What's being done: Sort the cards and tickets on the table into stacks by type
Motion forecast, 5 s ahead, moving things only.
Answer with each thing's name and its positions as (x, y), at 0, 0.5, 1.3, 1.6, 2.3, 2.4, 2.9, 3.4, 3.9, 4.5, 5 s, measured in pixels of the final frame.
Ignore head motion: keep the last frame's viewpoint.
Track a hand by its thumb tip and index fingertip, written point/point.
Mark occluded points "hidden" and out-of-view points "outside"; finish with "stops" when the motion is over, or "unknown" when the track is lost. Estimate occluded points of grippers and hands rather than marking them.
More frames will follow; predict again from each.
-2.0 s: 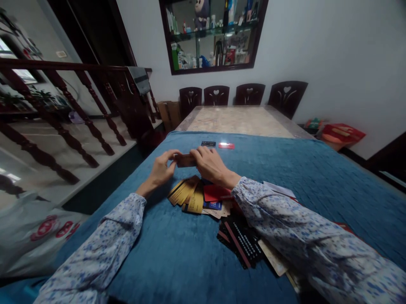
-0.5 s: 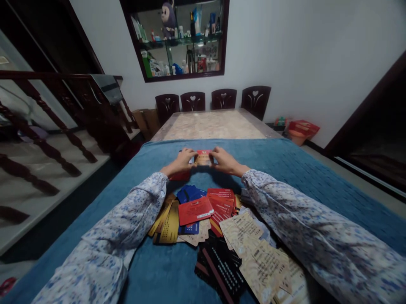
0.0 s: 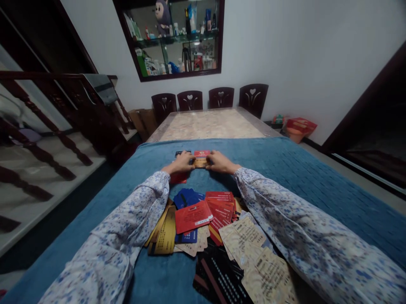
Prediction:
red card: (193, 216) (193, 216) (193, 216) (193, 216) (193, 216) (193, 216) (193, 216) (193, 216) (193, 215) (191, 209) (194, 201)
left hand: (193, 168)/(196, 162) (193, 168)/(195, 164) (193, 168)/(195, 166) (191, 168)/(193, 164) (181, 173)/(186, 167) (181, 176)/(185, 170) (179, 203)/(185, 196) (184, 233)/(189, 217) (184, 231)/(187, 222) (178, 219)/(187, 214) (179, 207)/(184, 208)
right hand: (207, 168)/(207, 162) (206, 168)/(207, 164) (207, 167)/(208, 165) (207, 168)/(208, 165) (205, 168)/(201, 163) (204, 171)/(200, 167) (202, 198)/(197, 195) (206, 225)/(200, 214) (204, 225)/(201, 219) (202, 214)/(196, 215) (207, 204)/(202, 207)

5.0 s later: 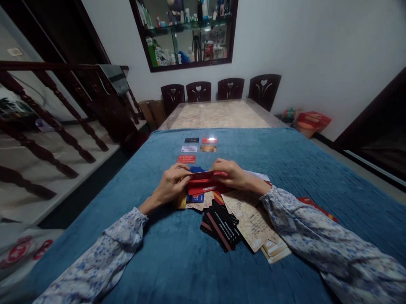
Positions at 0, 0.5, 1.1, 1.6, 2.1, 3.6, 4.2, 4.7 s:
red card: (201, 175) (205, 172) (208, 165) (211, 159) (211, 152) (210, 137) stops
left hand: (189, 176)/(193, 178) (193, 173)/(196, 174) (198, 165)/(200, 166) (201, 158)/(204, 156) (205, 150)/(210, 148) (202, 142)/(205, 136) (202, 143)/(205, 140) (202, 144)/(205, 142)
right hand: (212, 177)/(208, 179) (215, 176)/(214, 177) (221, 165)/(218, 169) (227, 162)/(218, 160) (219, 159)/(209, 145) (215, 142)/(214, 137) (215, 142)/(214, 140) (215, 143)/(214, 142)

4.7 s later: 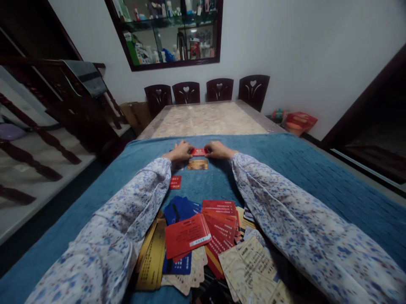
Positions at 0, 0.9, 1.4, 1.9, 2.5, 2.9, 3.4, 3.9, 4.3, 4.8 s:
gold card: hidden hidden hidden hidden hidden (131, 246) (131, 246) (135, 245) (131, 248) (131, 236)
left hand: (190, 157)/(194, 155) (190, 157)/(194, 153) (187, 154)/(191, 148) (177, 166)/(183, 159) (146, 205)/(154, 194) (125, 245)/(131, 237) (137, 255)/(140, 242) (137, 258)/(139, 251) (127, 259)/(133, 259) (113, 244)/(127, 237)
right hand: (206, 156)/(205, 154) (206, 156)/(203, 153) (205, 152)/(203, 149) (202, 154)/(198, 156) (162, 193)/(160, 198) (142, 241)/(134, 234) (144, 245)/(146, 239) (147, 239)/(153, 236) (140, 246)/(145, 239) (151, 217)/(137, 217)

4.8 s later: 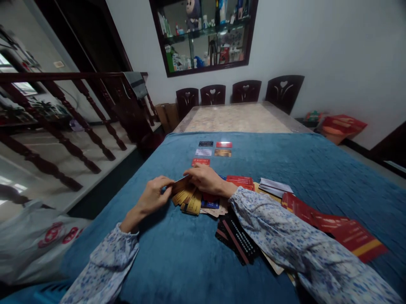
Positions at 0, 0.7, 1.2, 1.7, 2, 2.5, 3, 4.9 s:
gold card: (181, 183) (181, 177) (178, 178) (177, 177) (177, 175) (173, 175) (173, 172) (212, 156)
left hand: (171, 187)/(177, 186) (170, 182)/(173, 181) (172, 182)/(176, 179) (169, 179)/(170, 177) (169, 179)/(171, 172) (169, 183)/(170, 172) (168, 181)/(167, 168) (204, 162)/(205, 154)
right hand: (190, 179)/(182, 177) (189, 177)/(187, 177) (180, 178)/(178, 178) (190, 175)/(184, 174) (189, 172)/(183, 169) stops

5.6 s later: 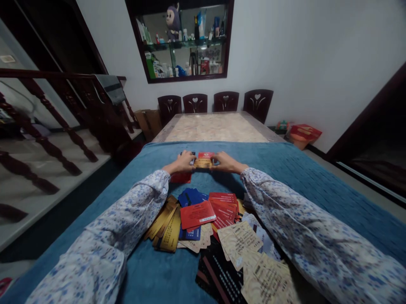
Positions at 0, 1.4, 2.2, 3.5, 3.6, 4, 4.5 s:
left hand: (193, 169)/(197, 162) (195, 168)/(197, 166) (196, 167)/(198, 164) (244, 197)/(245, 192) (249, 202)/(249, 196) (250, 206)/(249, 202) (244, 203)/(241, 204)
right hand: (211, 168)/(211, 164) (213, 170)/(212, 167) (217, 167)/(214, 161) (255, 187)/(250, 186) (258, 191)/(254, 189) (262, 201)/(257, 198) (259, 202)/(255, 200)

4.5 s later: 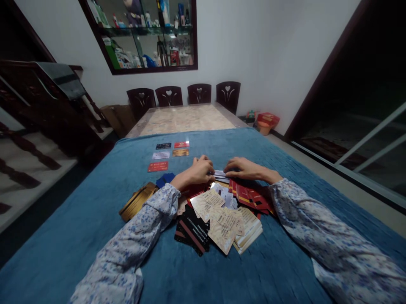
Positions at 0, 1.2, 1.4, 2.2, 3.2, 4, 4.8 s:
pale lavender card: (219, 173) (217, 165) (217, 163) (216, 162) (213, 160) (187, 162) (162, 157)
left hand: (214, 179)/(212, 181) (204, 165)/(210, 165) (204, 166)/(208, 167) (203, 164)/(208, 157) (202, 168)/(205, 162) (177, 169)/(181, 159) (154, 164)/(157, 158)
right hand: (225, 176)/(223, 176) (226, 167)/(224, 169) (227, 166)/(225, 167) (225, 169)/(221, 156) (222, 166)/(218, 156) (196, 167)/(193, 160) (172, 161)/(173, 158)

